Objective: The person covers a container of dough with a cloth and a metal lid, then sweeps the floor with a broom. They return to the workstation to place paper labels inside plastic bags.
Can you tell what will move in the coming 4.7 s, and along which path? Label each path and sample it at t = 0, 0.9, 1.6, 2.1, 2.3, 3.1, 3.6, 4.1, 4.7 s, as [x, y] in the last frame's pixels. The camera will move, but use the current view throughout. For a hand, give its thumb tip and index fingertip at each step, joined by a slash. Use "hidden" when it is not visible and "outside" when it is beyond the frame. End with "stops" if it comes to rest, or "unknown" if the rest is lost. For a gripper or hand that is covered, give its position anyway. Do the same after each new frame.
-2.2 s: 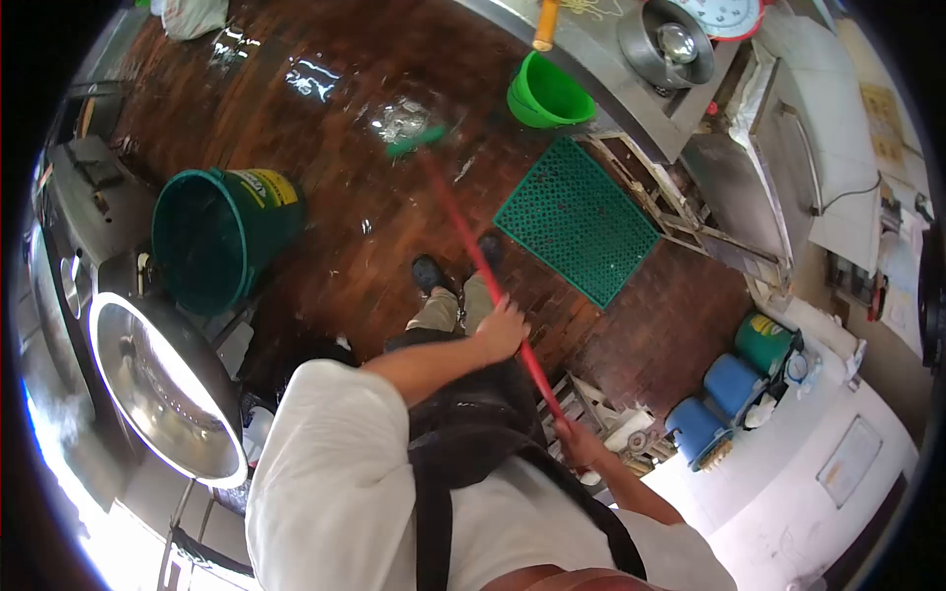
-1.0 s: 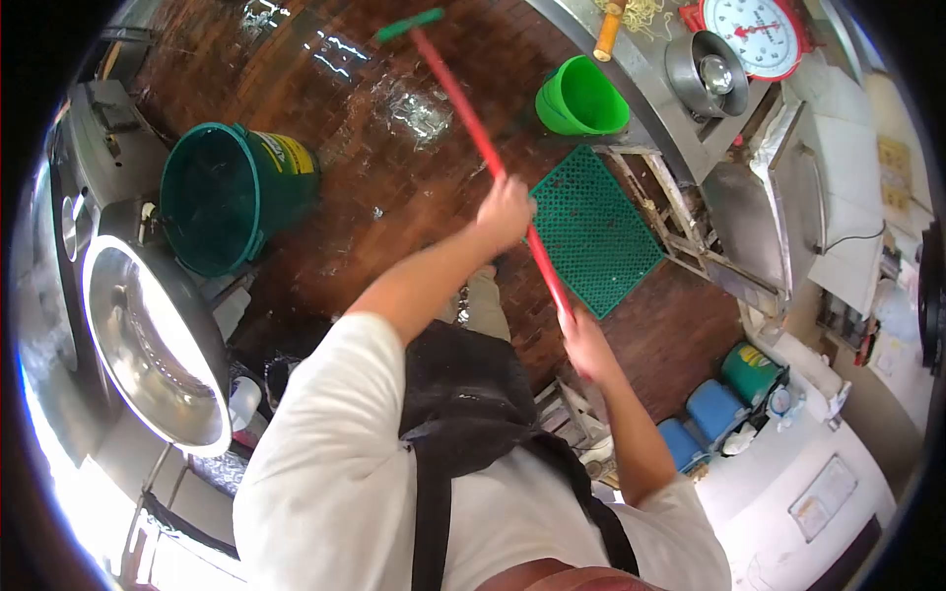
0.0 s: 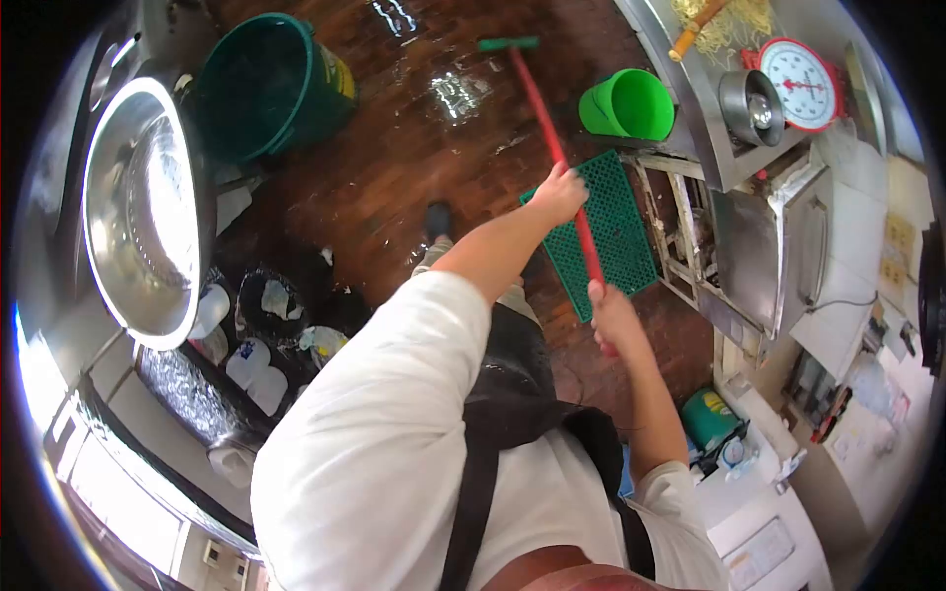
red-handled broom with green head: [559, 160] [627, 240] [609, 266] [549, 276] [645, 270] [661, 303] [607, 372] [530, 373] [652, 370]
left hand: [575, 206]/[576, 198] [657, 255]/[650, 253] [657, 278]/[653, 276] [578, 279]/[575, 276] [709, 297]/[705, 291] [695, 302]/[688, 299] [634, 358]/[627, 356] [510, 350]/[508, 343] [649, 356]/[644, 350]
right hand: [594, 283]/[593, 302] [731, 307]/[727, 295] [738, 333]/[736, 316] [675, 329]/[674, 311] [786, 354]/[785, 337] [772, 360]/[771, 343] [711, 425]/[708, 407] [595, 402]/[590, 398] [706, 415]/[704, 408]

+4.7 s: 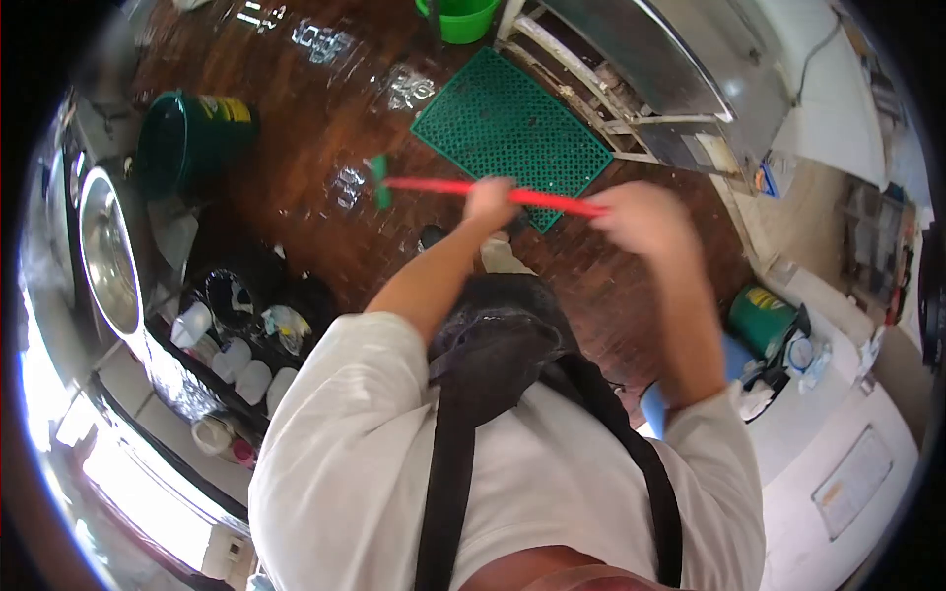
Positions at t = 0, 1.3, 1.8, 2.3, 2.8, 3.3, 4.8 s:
red-handled broom with green head: [470, 189] [856, 283] [821, 163] [841, 140] stops
steel machine lid with handle: [687, 52] [687, 52] [687, 52] [687, 52] [687, 52] [687, 30] [671, 32]
left hand: [520, 195]/[511, 191] [719, 223]/[714, 216] [614, 169]/[602, 151] [588, 167]/[576, 159] [609, 107]/[601, 108] [605, 86]/[601, 85] [570, 93]/[561, 88]
right hand: [603, 226]/[598, 218] [856, 278]/[855, 280] [825, 155]/[826, 160] [828, 148]/[831, 147] [762, 5]/[762, 1] outside/[735, 7] [742, 9]/[747, 6]

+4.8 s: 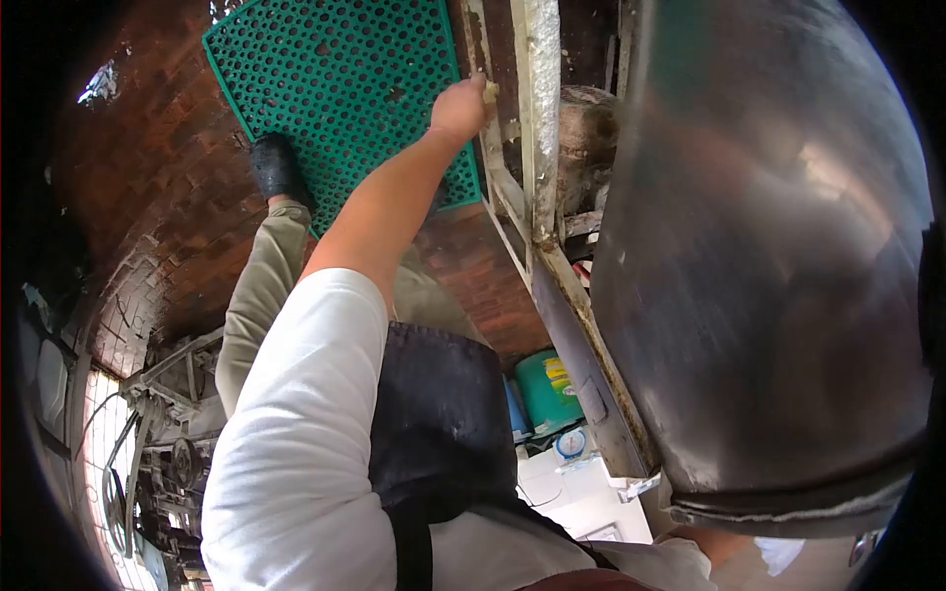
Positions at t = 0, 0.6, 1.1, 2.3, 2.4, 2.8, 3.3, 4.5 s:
steel machine lid with handle: [776, 266] [759, 264] [793, 257] [829, 274] [816, 256] [894, 354] [878, 354] [878, 354]
stuffed clear plastic bag with blue print: [779, 554] [779, 554] [779, 554] [779, 554] [779, 554] [779, 554] [779, 554] outside
small dough scrap: [489, 92] [492, 84] [430, 131] hidden hidden hidden hidden hidden
left hand: [487, 105]/[478, 86] [486, 97]/[488, 85] [424, 133]/[424, 130] unknown
right hand: [859, 438]/[864, 413] [863, 427]/[861, 405] [865, 429]/[859, 409] [877, 373]/[854, 354] [872, 364]/[853, 348] [881, 458]/[865, 437] unknown

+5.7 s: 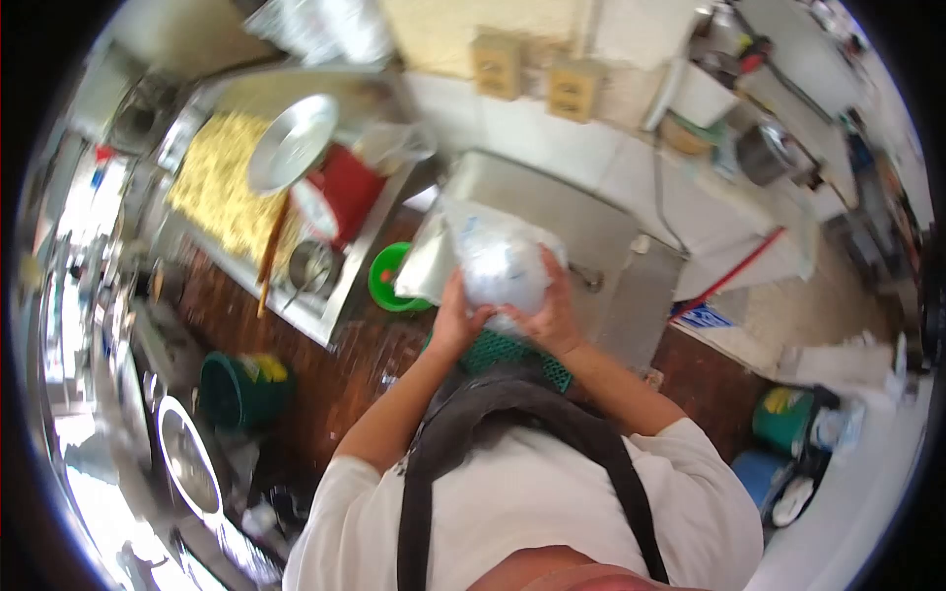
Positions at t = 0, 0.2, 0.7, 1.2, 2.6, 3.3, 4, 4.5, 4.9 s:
strip of printed paper labels: [724, 152] [724, 152] [724, 152] [724, 152] [723, 157] [752, 170] [533, 312] [401, 271] [463, 277]
left hand: [493, 312]/[462, 267] [491, 312]/[468, 265] [416, 266]/[413, 278] [425, 297]/[428, 308] [568, 577]/[620, 565] [597, 404]/[598, 344] [500, 265]/[536, 258] [405, 246]/[418, 233] [472, 281]/[480, 253]
right hand: [504, 307]/[544, 252] [504, 309]/[545, 252] [502, 304]/[555, 264] [539, 318]/[582, 282] [713, 161]/[723, 166] [751, 185]/[748, 185] [560, 358]/[557, 335] [492, 284]/[525, 233] [489, 276]/[530, 214]

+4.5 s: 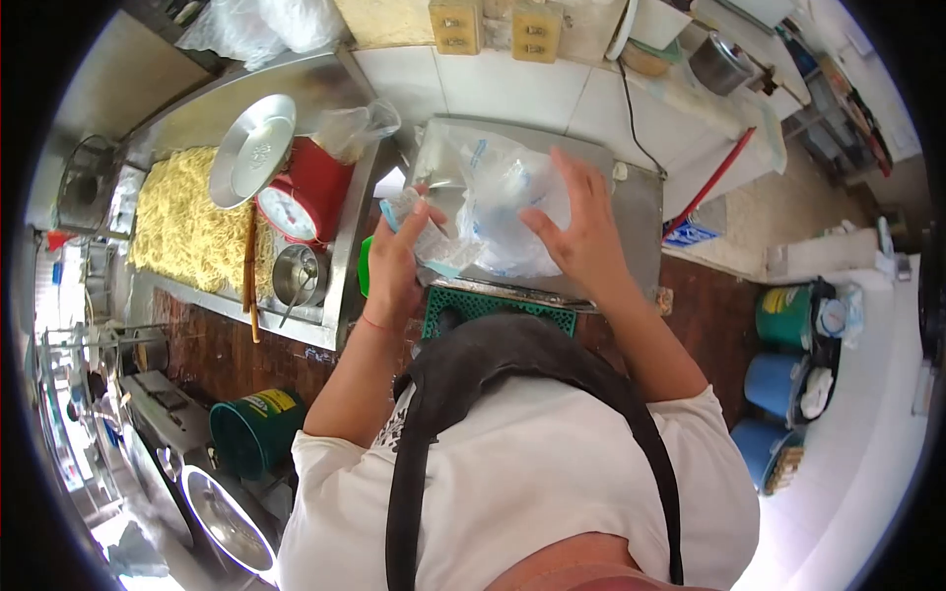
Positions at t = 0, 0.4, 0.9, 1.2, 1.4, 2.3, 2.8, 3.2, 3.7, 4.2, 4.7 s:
stuffed whitish plastic bag: [234, 30] [234, 30] [234, 30] [234, 30] [234, 30] [217, 26] [274, 6] [560, 106] [581, 133] [572, 143] [572, 143]
strip of printed paper labels: [418, 229] [469, 229] [420, 219] [336, 181] [224, 97] [194, 15] outside [570, 55] [519, 99] [512, 127] [421, 184]
left hand: [418, 201]/[424, 189] [484, 231]/[482, 203] [421, 207]/[415, 190] [327, 147]/[326, 142] [237, 71]/[238, 70] outside/[188, 1] outside [583, 79]/[569, 48] [526, 119]/[527, 108] [515, 132]/[523, 140] [387, 124]/[431, 117]
right hand: [525, 214]/[548, 155] [510, 213]/[536, 144] [594, 216]/[609, 173] [606, 189]/[601, 171] [602, 169]/[597, 152] [573, 175]/[570, 161] [613, 176]/[614, 162] [644, 190]/[652, 171] [585, 177]/[612, 144] [598, 190]/[616, 163] [553, 217]/[552, 176]

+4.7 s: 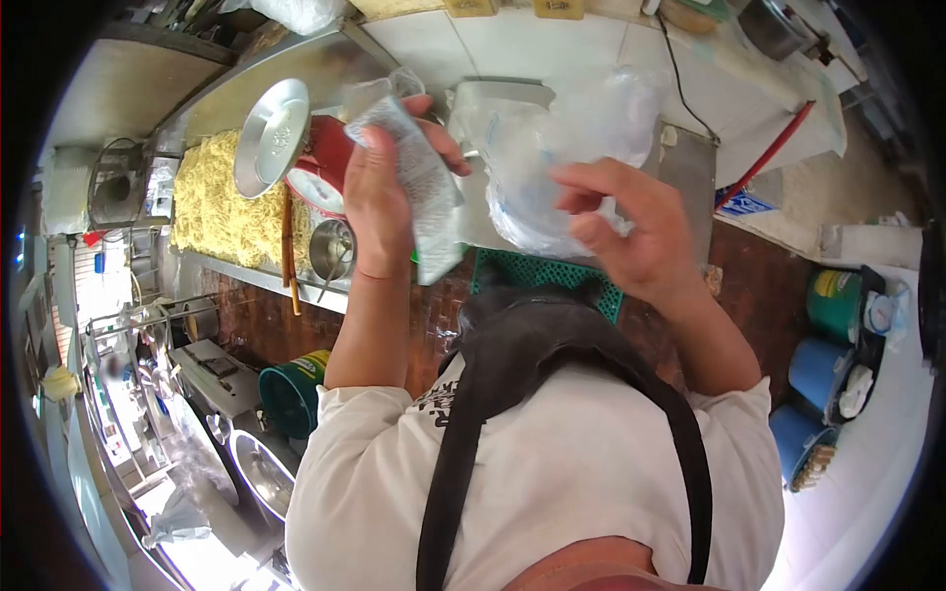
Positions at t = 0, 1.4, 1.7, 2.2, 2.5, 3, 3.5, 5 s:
strip of printed paper labels: [418, 180] [484, 225] [462, 222] [434, 203] [451, 213] [437, 203] [449, 194] [507, 258]
left hand: [363, 125]/[423, 103] [496, 242]/[492, 180] [478, 227]/[466, 179] [386, 221]/[417, 167] [392, 189]/[407, 170] [363, 173]/[372, 152] [332, 189]/[366, 171] [369, 204]/[375, 194]
right hand: [561, 223]/[562, 171] [533, 240]/[537, 214] [505, 246]/[510, 230] [554, 222]/[551, 214] [557, 231]/[556, 225] [580, 265]/[585, 259] [651, 256]/[652, 247] [744, 323]/[752, 310]

